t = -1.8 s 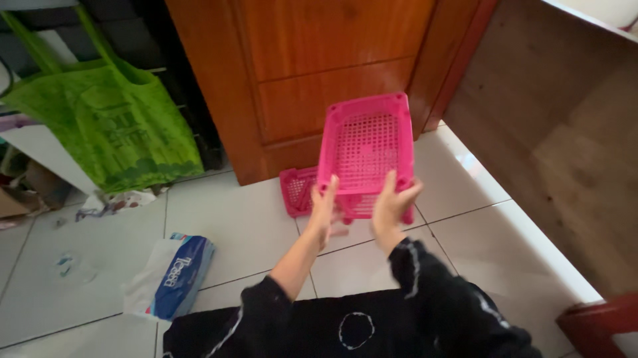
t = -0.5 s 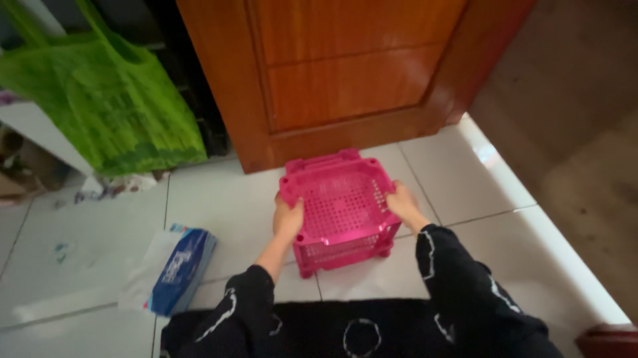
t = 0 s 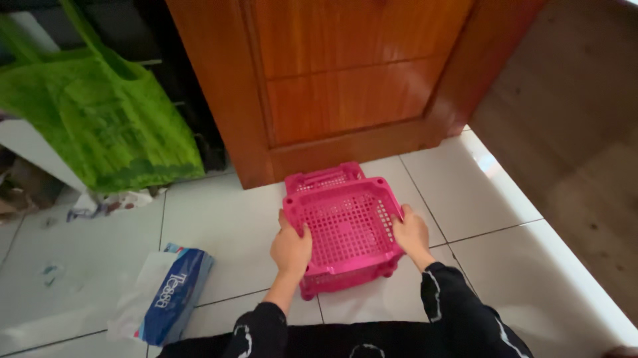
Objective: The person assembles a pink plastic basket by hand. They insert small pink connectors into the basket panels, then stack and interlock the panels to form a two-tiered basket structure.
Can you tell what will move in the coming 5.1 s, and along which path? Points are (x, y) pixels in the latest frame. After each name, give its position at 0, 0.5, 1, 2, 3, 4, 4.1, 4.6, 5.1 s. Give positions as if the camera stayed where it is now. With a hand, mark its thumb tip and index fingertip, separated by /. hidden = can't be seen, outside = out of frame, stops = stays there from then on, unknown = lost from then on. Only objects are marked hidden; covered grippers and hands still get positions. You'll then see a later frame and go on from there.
pink two-tier basket rack: (344, 235) (379, 229) (416, 218) (353, 215) (348, 227) stops
pink perforated basket tray: (324, 179) (324, 179) (319, 191) (290, 164) (292, 178) (319, 178) (318, 176) (326, 178) (329, 169)
pink connector rod: hidden hidden hidden (274, 165) (393, 147) (436, 237) (436, 237) (437, 250) (426, 254)
left hand: (304, 221)/(277, 205) (279, 205)/(270, 203) (291, 215)/(284, 219) (233, 197)/(232, 196) (263, 218)/(256, 218) (289, 214)/(280, 216) (289, 214)/(282, 215) (296, 215)/(288, 217) (299, 209)/(292, 211)
right hand: (393, 212)/(398, 206) (427, 209)/(426, 202) (461, 198)/(460, 194) (404, 198)/(410, 194) (377, 165)/(377, 162) (427, 239)/(433, 231) (426, 240)/(432, 234) (418, 244)/(428, 239) (448, 192)/(441, 165)

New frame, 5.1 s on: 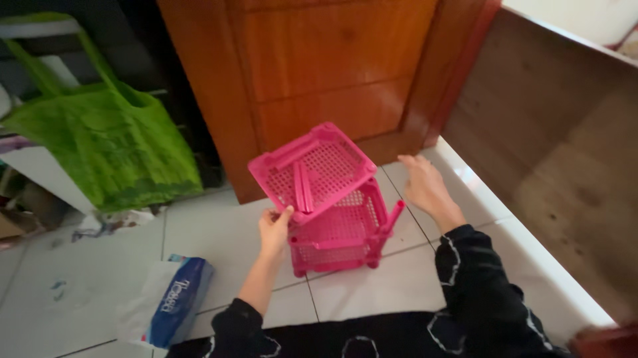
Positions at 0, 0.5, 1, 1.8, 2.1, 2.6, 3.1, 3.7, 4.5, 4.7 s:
pink perforated basket tray: (313, 171) (309, 165) (243, 184) (240, 188) (244, 187) (255, 180) (266, 164) (237, 170) (224, 169) (224, 169)
pink connector rod: (306, 186) (299, 182) (308, 187) (289, 231) (289, 231) (286, 227) stops
pink connector rod: (298, 187) (298, 187) (298, 187) (298, 187) (298, 187) (298, 187) (265, 200) (295, 154) (291, 171) (289, 170)
left hand: (290, 208)/(285, 211) (287, 208)/(281, 210) (232, 226)/(228, 230) (229, 230)/(224, 234) (234, 228)/(228, 232) (244, 220)/(239, 224) (246, 211)/(244, 214) (226, 217)/(223, 222) (218, 220)/(217, 224) (219, 220)/(218, 224)
right hand: (407, 182)/(399, 162) (302, 197)/(313, 198) (317, 172)/(318, 174) (289, 233)/(293, 222) (285, 236)/(291, 222) (286, 245)/(287, 217) (275, 199)/(260, 195) (303, 141)/(308, 123) (290, 166)/(292, 152) (287, 164)/(288, 151)

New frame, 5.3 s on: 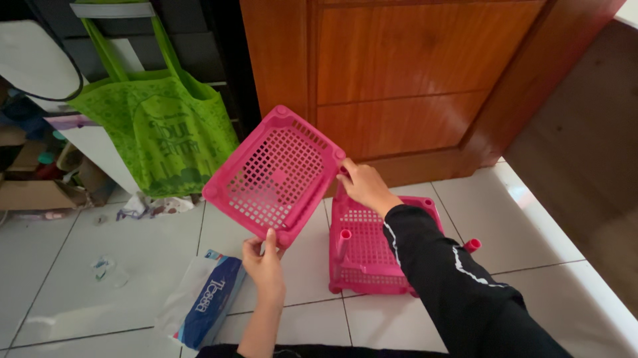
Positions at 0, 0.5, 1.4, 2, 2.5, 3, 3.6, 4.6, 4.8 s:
pink perforated basket tray: (276, 176) (273, 175) (283, 173) (321, 157) (337, 158) (342, 157) (345, 157) (407, 169) (419, 181)
pink connector rod: (341, 186) (337, 185) hidden hidden hidden hidden hidden (375, 272) (375, 272)
pink connector rod: (303, 202) (303, 202) (308, 207) (370, 181) (468, 197) (457, 200) (457, 201) (463, 233) (463, 233)
left hand: (269, 232)/(266, 237) (268, 232)/(265, 238) (277, 230)/(274, 234) (308, 219)/(303, 221) (322, 218)/(317, 220) (323, 218)/(318, 221) (325, 217)/(319, 221) (314, 182)/(321, 187) (331, 195)/(334, 187)
right hand: (338, 175)/(340, 165) (334, 174)/(339, 168) (329, 191)/(312, 182) (374, 172)/(366, 159) (463, 189)/(474, 167) (455, 195)/(464, 179) (454, 187)/(463, 182) (502, 164)/(491, 171) (513, 190)/(499, 197)

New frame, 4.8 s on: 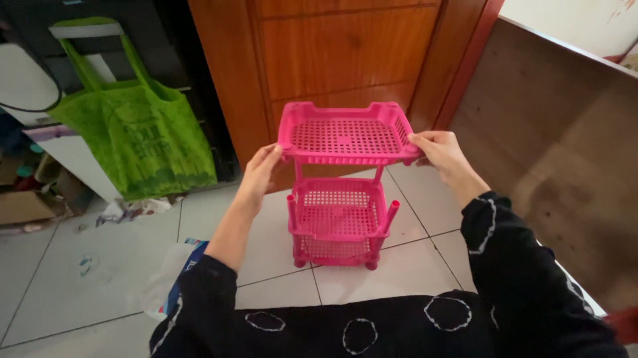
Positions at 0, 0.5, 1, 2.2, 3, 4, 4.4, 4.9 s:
pink perforated basket tray: (345, 134) (345, 147) (339, 158) (332, 111) (348, 140) (337, 179) stops
left hand: (278, 148)/(283, 146) (294, 177)/(291, 159) (276, 174)/(280, 162) (331, 162)/(311, 144) (263, 135)/(288, 142) (280, 197)/(281, 185) (282, 195)/(283, 188) (282, 198)/(296, 200)
right hand: (411, 135)/(406, 143) (405, 157)/(401, 161) (396, 172)/(393, 175) (371, 165)/(371, 163) (420, 129)/(413, 131) (400, 190)/(396, 196) stops

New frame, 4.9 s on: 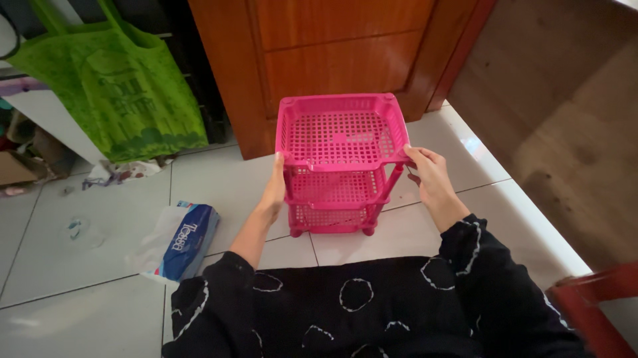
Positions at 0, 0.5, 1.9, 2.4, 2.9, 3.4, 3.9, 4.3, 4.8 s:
pink perforated basket tray: (340, 133) (341, 135) (338, 116) (341, 117) (344, 113) (318, 103) (307, 97) (305, 101) (304, 103)
left hand: (278, 156)/(293, 157) (279, 156)/(291, 153) (283, 137)/(295, 149) (284, 139)/(294, 152) (282, 127)/(293, 140) (309, 135)/(301, 132) (285, 119)/(262, 100) (344, 133)/(349, 121) (342, 142)/(345, 131)
right hand: (406, 147)/(403, 152) (407, 148)/(404, 154) (401, 130)/(401, 129) (406, 131)/(400, 127) (407, 134)/(407, 128) (372, 153)/(358, 155) (363, 142)/(355, 130) (350, 150)/(345, 139) (363, 127)/(339, 137)

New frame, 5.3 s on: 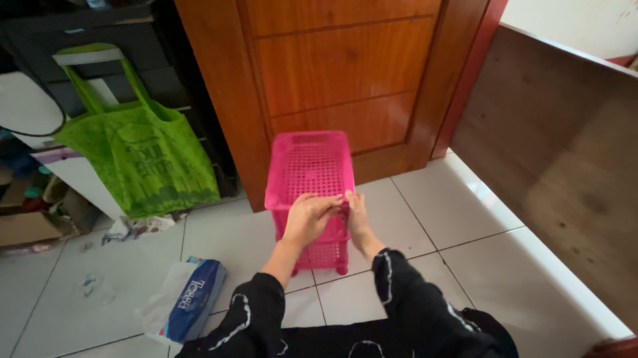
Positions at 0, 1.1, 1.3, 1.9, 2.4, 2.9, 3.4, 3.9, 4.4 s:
pink perforated basket tray: (310, 171) (310, 167) (310, 171) (317, 170) (330, 172) (340, 173) (360, 166) (344, 165) (337, 164)
left hand: (335, 209)/(339, 202) (272, 200)/(281, 191) (301, 208)/(302, 189) (309, 212)/(308, 189) (312, 192)/(283, 177) (323, 191)/(291, 176) (317, 192)/(288, 184) (295, 182)/(291, 173) (291, 186)/(290, 183)
right hand: (350, 194)/(347, 198) (381, 182)/(363, 185) (369, 183)/(351, 186) (369, 185)/(365, 191) (370, 213)/(350, 220) (386, 182)/(377, 184) (350, 195)/(356, 201) (400, 178)/(402, 169) (393, 174)/(394, 163)

